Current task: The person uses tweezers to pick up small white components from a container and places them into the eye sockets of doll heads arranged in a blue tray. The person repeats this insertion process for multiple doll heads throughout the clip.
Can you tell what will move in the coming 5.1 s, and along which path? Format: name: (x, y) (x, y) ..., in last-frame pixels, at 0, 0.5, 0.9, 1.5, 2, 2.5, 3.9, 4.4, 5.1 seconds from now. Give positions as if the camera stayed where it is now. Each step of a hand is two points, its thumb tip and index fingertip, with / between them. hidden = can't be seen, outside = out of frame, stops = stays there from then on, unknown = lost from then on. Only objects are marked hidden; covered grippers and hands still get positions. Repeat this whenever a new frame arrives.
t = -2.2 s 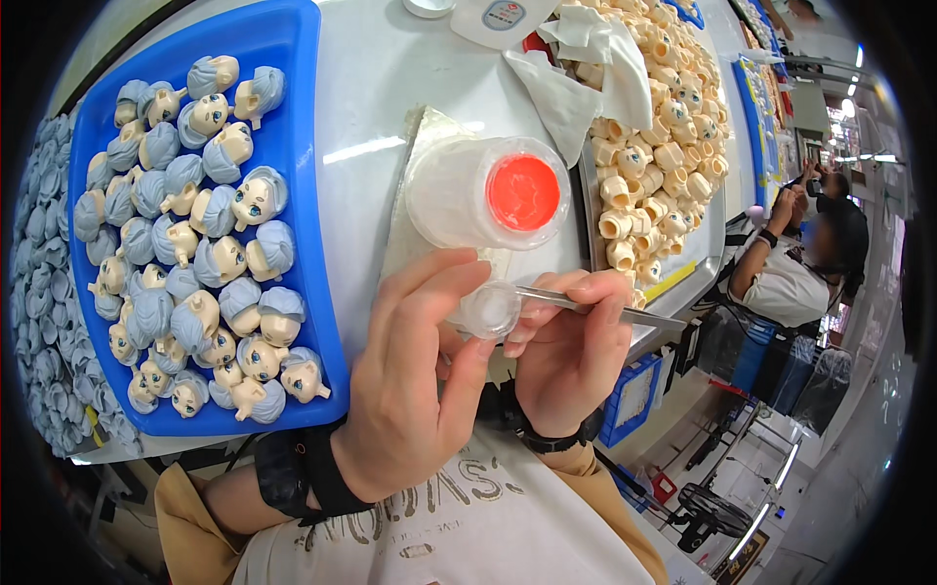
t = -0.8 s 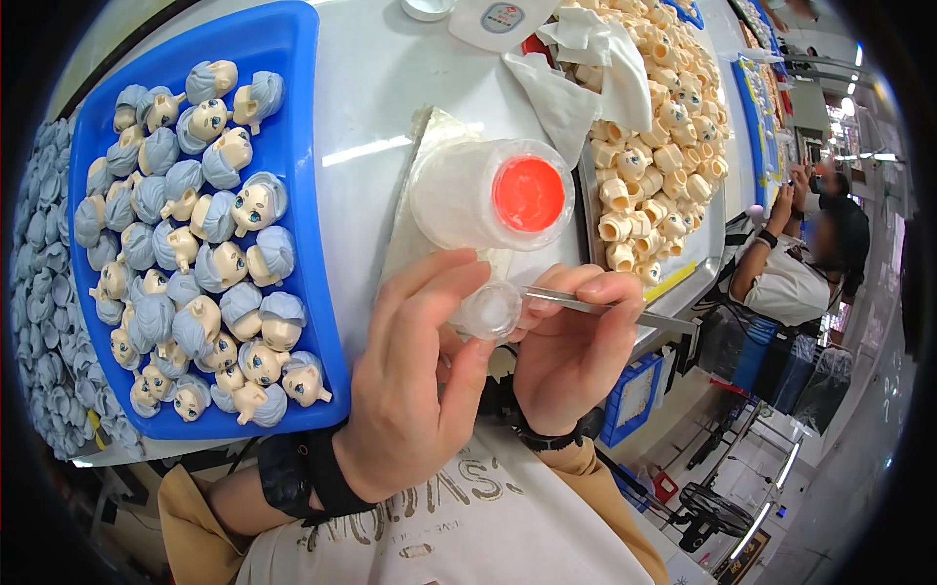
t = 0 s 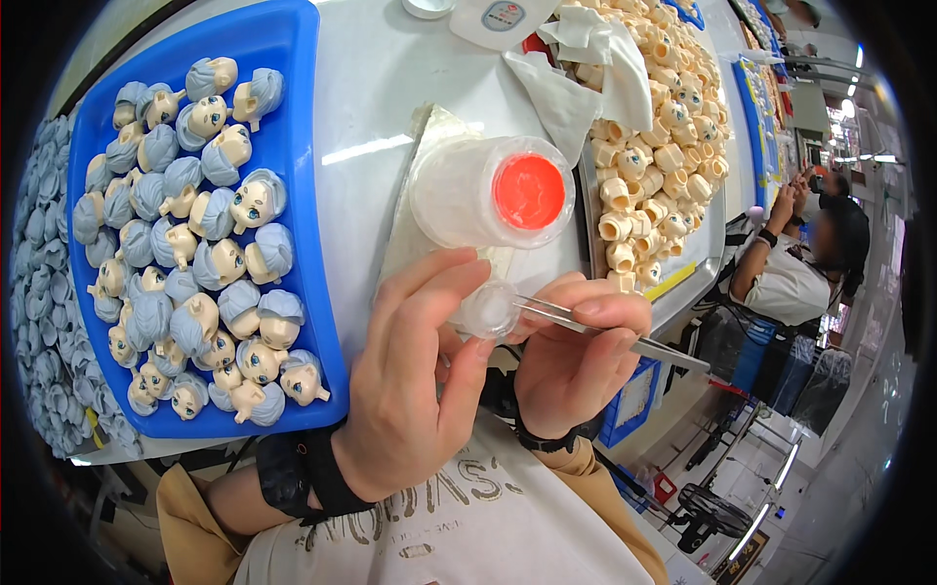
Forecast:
right hand: (631, 343)/(585, 308) (630, 353)/(591, 315) (629, 355)/(590, 317) (629, 360)/(590, 321) (626, 354)/(588, 320) (616, 341)/(602, 296) (613, 335)/(609, 290) (615, 322)/(607, 292) (612, 338)/(610, 293)

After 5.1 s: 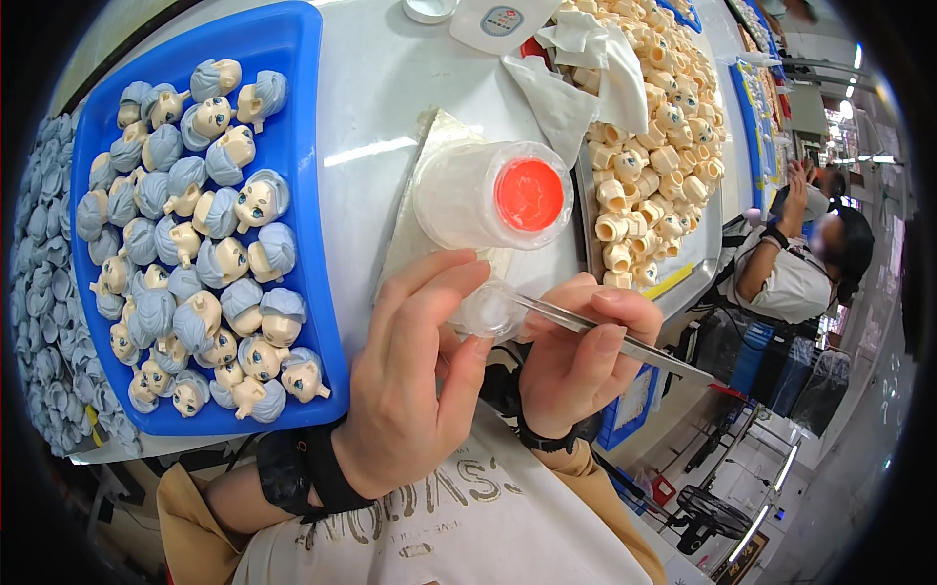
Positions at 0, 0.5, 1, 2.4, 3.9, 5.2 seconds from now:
metal tweezers: (615, 339) (619, 349) (611, 393) (636, 301) (630, 298) (632, 281)
left hand: (469, 339)/(470, 267) (465, 336)/(470, 265) (466, 334)/(469, 267) (464, 334)/(465, 263) (461, 336)/(459, 264) (460, 318)/(455, 253)
right hand: (609, 335)/(607, 291) (609, 342)/(609, 314) (590, 383)/(598, 367) (633, 297)/(611, 276) (625, 299)/(604, 273) (642, 252)/(602, 254)

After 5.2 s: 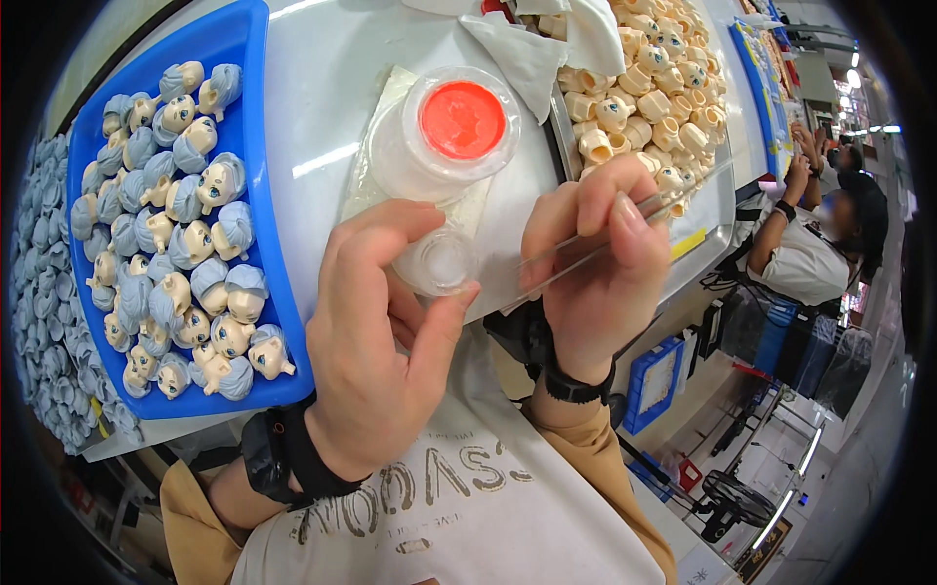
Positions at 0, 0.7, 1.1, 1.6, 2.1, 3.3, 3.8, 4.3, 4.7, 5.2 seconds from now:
metal tweezers: (618, 237) (624, 221) (630, 232) (626, 234) (625, 244) (626, 246) (627, 263) (652, 306) (610, 290) (626, 324)
left hand: (436, 291)/(420, 220) (439, 295)/(416, 222) (442, 292)/(420, 219) (443, 292)/(422, 220) (438, 294)/(422, 219) (455, 291)/(426, 226) (453, 294)/(425, 230) (456, 295)/(428, 226) (437, 300)/(425, 218) (440, 302)/(428, 215)
right hand: (624, 201)/(583, 209) (620, 180)/(573, 197) (622, 212)/(581, 221) (620, 206)/(579, 210) (620, 227)/(584, 214) (624, 225)/(582, 221) (622, 241)/(581, 230) (646, 296)/(620, 268) (599, 298)/(584, 257) (619, 324)/(627, 296)

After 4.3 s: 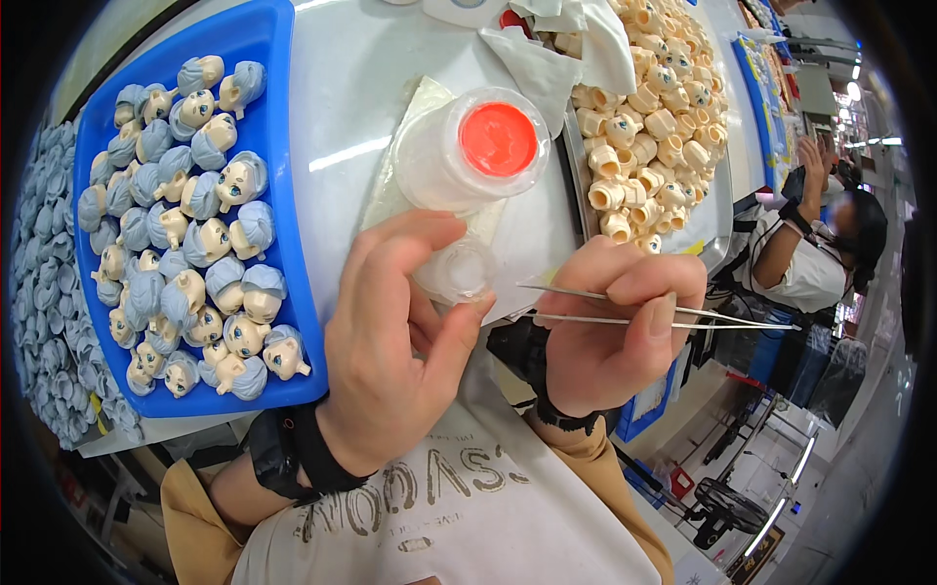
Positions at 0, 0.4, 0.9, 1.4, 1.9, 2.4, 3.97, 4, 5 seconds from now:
metal tweezers: (656, 313) (617, 297) (630, 330) (621, 334) (620, 320) (653, 414) (590, 485) stops
small translucent scrap of dried glue: hidden hidden (537, 308) (541, 333) (544, 360) (548, 389) hidden hidden hidden
left hand: (467, 300)/(445, 233) (449, 304)/(442, 225) (452, 306)/(446, 222) (439, 307)/(438, 224) (450, 305)/(444, 224) (432, 414)/(418, 376) (423, 435)/(436, 449) (420, 435)/(435, 450) (410, 431)/(417, 441)
right hand: (651, 303)/(627, 278) (608, 305)/(594, 266) (624, 330)/(631, 304) (574, 335)/(603, 295) (581, 351)/(606, 294) (602, 434)/(634, 419) (529, 468)/(545, 482) stops

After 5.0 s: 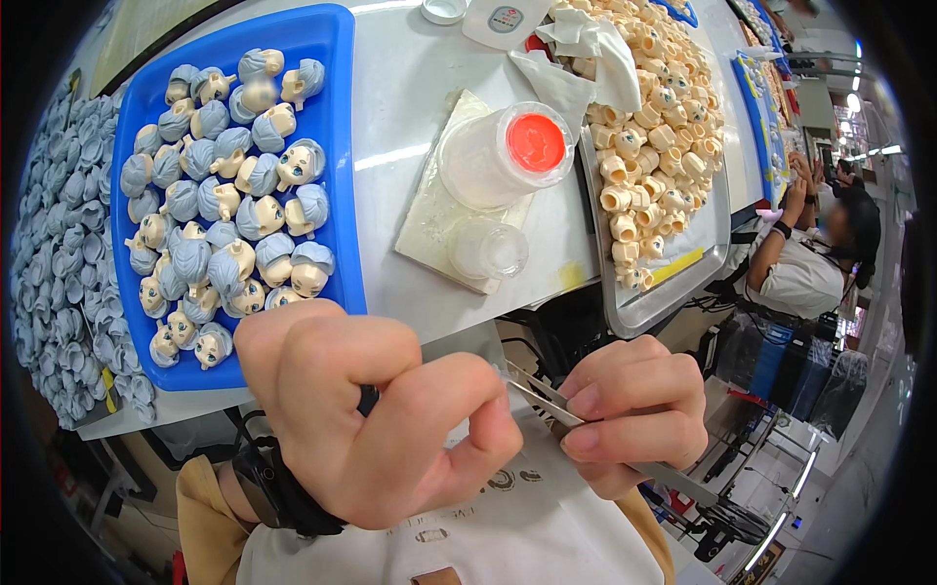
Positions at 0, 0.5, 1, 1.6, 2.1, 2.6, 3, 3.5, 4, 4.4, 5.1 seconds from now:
metal tweezers: (612, 440) (615, 440) (613, 437) (667, 440) (669, 472) (653, 485) (652, 479) (651, 476) (660, 439) (517, 401) (508, 381)
small translucent scrap of dried glue: hidden hidden hidden (510, 412) (529, 460) (528, 449) (527, 441) (529, 441) (569, 382) hidden hidden
left hand: (449, 397)/(465, 394) (447, 394)/(459, 385) (436, 400)/(452, 388) (459, 417)/(451, 398) (529, 478)/(484, 439) unknown
right hand: (556, 433)/(571, 437) (558, 432)/(570, 435) (559, 430)/(575, 433) (648, 511)/(684, 426) (683, 524)/(693, 454) (682, 555)/(675, 477) (683, 546)/(679, 470) (683, 547)/(675, 469) (672, 506)/(691, 442) (453, 389)/(494, 371) (486, 375)/(496, 358)

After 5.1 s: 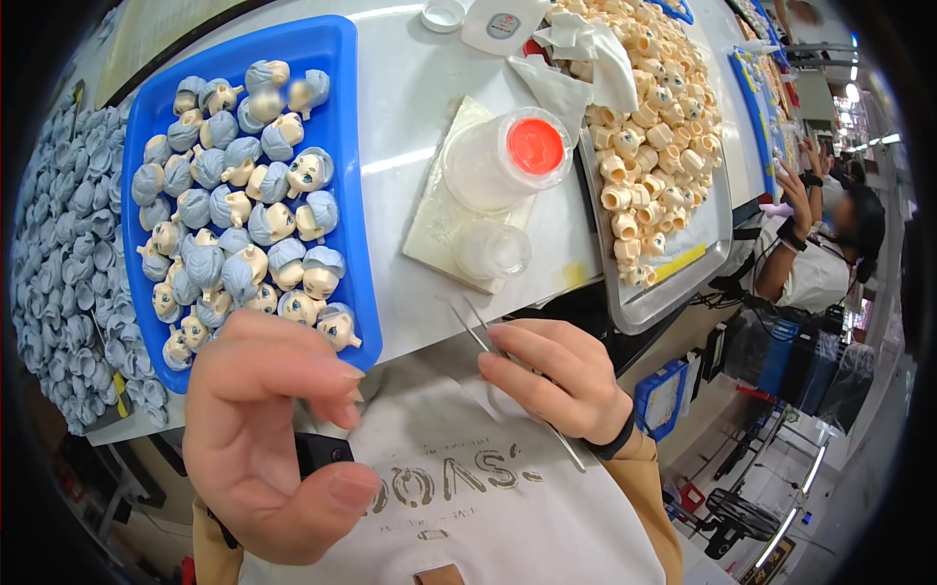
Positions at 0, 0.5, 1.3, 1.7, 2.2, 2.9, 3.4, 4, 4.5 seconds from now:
metal tweezers: (515, 380) (647, 331) (623, 305) (619, 294) (628, 276) (630, 256) (628, 260) (634, 245) (625, 236)
left hand: (372, 494)/(317, 355) (483, 411)/(453, 246) (483, 341)/(481, 228) (480, 328)/(486, 225) (478, 301)/(491, 229) (482, 289)/(494, 229) (483, 297)/(493, 226) (489, 289)/(493, 224) (489, 290)/(493, 225)
right hand: (494, 374)/(504, 357) (638, 342)/(650, 292) (576, 327)/(608, 284) (590, 311)/(609, 278) (617, 282)/(616, 260) (650, 250)/(614, 254) (637, 249)/(606, 234) (634, 228)/(605, 233) (631, 216)/(598, 225)

